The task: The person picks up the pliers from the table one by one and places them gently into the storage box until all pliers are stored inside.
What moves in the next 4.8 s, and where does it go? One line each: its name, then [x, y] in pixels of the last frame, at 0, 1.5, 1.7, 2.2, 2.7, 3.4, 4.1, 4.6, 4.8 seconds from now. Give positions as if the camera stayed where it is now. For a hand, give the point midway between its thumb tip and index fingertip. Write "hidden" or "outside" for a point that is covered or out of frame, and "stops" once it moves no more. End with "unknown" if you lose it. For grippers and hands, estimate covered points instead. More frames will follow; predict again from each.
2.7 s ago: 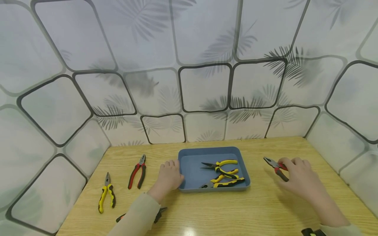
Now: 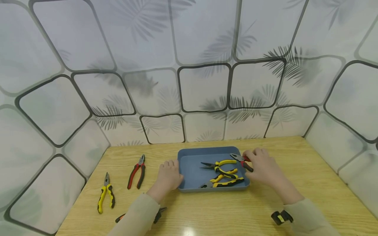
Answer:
red and black pliers: [243, 161] [230, 163] [229, 163] [227, 162] [224, 163] [219, 162] [215, 162] [212, 160] [212, 159]
right hand: [244, 164] [231, 165] [230, 164] [228, 164] [224, 164] [220, 163] [218, 162] stops

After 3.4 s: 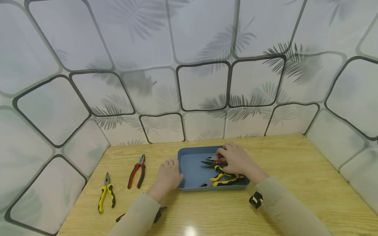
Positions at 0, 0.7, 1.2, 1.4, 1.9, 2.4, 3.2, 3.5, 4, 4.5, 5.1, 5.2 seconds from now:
right hand: [220, 161] [218, 161] [217, 159] [218, 159] [220, 157] [225, 156] [236, 155] [239, 156] [240, 161] stops

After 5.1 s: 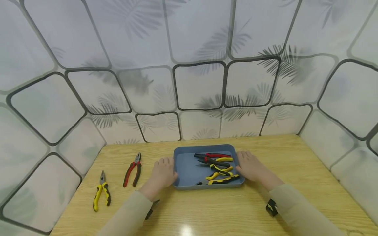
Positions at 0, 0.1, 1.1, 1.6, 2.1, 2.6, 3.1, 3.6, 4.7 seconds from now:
left hand: [174, 168] [174, 168] [170, 168] [164, 169] [157, 167] [150, 163] [146, 162] [138, 162] [137, 167]

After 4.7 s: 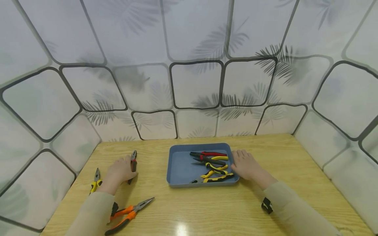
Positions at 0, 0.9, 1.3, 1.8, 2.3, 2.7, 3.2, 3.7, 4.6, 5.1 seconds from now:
red and black pliers: [133, 164] [132, 164] [133, 166] [135, 163] [136, 163] [136, 162] [137, 161] [141, 161] [147, 156] [153, 156]
left hand: [133, 165] [131, 168] [132, 171] [133, 166] [135, 165] [136, 163] [138, 163] [141, 161] [146, 158] [151, 158]

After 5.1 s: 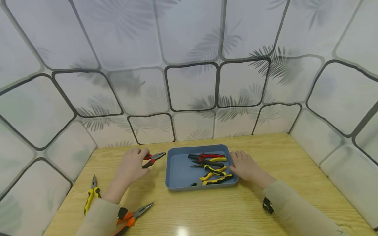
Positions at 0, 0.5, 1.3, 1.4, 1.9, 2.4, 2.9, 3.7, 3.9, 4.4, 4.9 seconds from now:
red and black pliers: [150, 159] [157, 160] [164, 161] [165, 162] [171, 162] [176, 163] [182, 164] [191, 167] [192, 168] [195, 170] [197, 172]
left hand: [149, 162] [155, 163] [163, 163] [164, 163] [169, 164] [174, 163] [180, 165] [189, 168] [189, 169] [193, 171] [195, 173]

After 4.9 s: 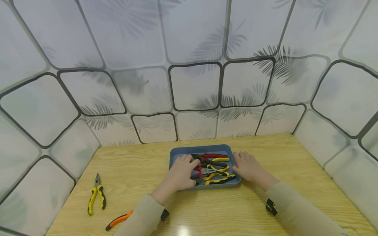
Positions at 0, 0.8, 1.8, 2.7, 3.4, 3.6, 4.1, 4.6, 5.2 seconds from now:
left hand: [197, 172] [198, 170] [191, 167] [178, 168] [166, 167] [163, 168] [155, 170] [149, 172] [139, 175]

